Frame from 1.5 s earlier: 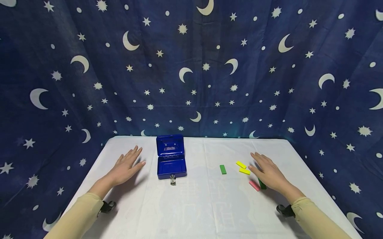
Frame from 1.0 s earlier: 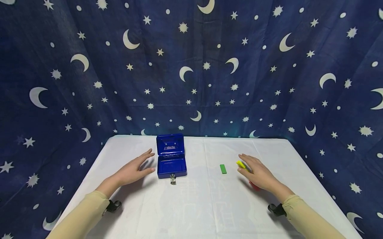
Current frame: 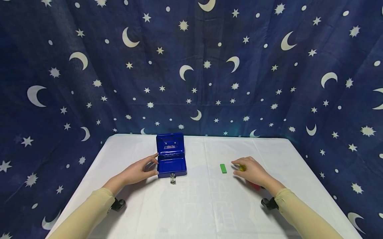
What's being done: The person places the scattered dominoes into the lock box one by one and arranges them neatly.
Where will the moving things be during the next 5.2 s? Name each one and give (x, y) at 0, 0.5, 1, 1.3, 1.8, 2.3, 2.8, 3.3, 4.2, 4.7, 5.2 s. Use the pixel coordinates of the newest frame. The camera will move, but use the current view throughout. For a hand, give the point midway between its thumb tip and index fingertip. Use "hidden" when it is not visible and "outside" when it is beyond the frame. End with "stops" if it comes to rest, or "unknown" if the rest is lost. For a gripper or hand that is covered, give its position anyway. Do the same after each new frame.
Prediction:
light green domino: (223, 169) (223, 169) (223, 169) (223, 169) (223, 169) (223, 169) (223, 168) (223, 168) (223, 168) (216, 163) (206, 160)
right hand: (235, 168) (229, 169) (228, 169) (227, 169) (226, 169) (226, 170) (226, 170) (226, 170) (225, 170) (219, 165) (208, 162)

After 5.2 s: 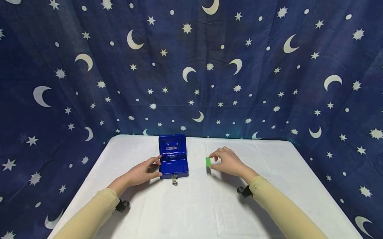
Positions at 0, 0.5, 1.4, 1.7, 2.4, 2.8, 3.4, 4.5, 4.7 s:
light green domino: (208, 162) (199, 160) (186, 160) (182, 160) (174, 163) (170, 163) (166, 164) (164, 168) (164, 168)
right hand: (211, 164) (201, 162) (188, 162) (184, 162) (175, 165) (172, 165) (168, 166) (165, 169) (165, 168)

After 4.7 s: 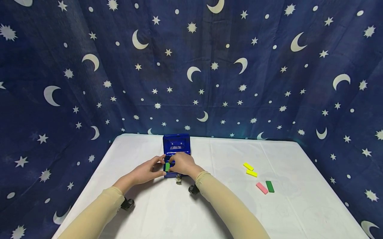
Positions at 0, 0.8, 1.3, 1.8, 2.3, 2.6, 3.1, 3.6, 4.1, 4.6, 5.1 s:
right hand: (169, 168) (169, 168) (169, 167) (179, 162) (204, 157) (226, 154) (251, 154) (266, 166) (271, 185) (273, 188) (273, 188)

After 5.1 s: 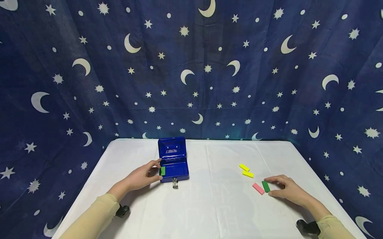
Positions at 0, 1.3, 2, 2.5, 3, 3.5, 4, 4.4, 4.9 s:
dark green domino: (266, 187) (266, 187) (265, 187) (265, 184) (252, 169) (231, 161) (213, 160) (197, 160) (183, 161)
right hand: (268, 188) (269, 189) (269, 189) (268, 186) (255, 170) (234, 162) (216, 161) (199, 161) (185, 162)

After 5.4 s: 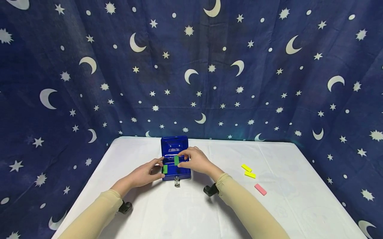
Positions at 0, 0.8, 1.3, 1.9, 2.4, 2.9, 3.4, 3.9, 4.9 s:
dark green domino: (177, 161) (171, 163) (170, 166) stops
right hand: (178, 162) (173, 165) (172, 168) (172, 170) (172, 170) (171, 170) (177, 165) (196, 164) (248, 171)

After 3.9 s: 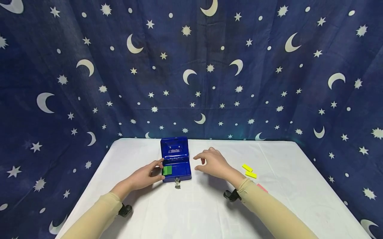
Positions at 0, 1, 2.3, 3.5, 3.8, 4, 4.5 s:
right hand: (196, 165) (248, 171) (264, 190) stops

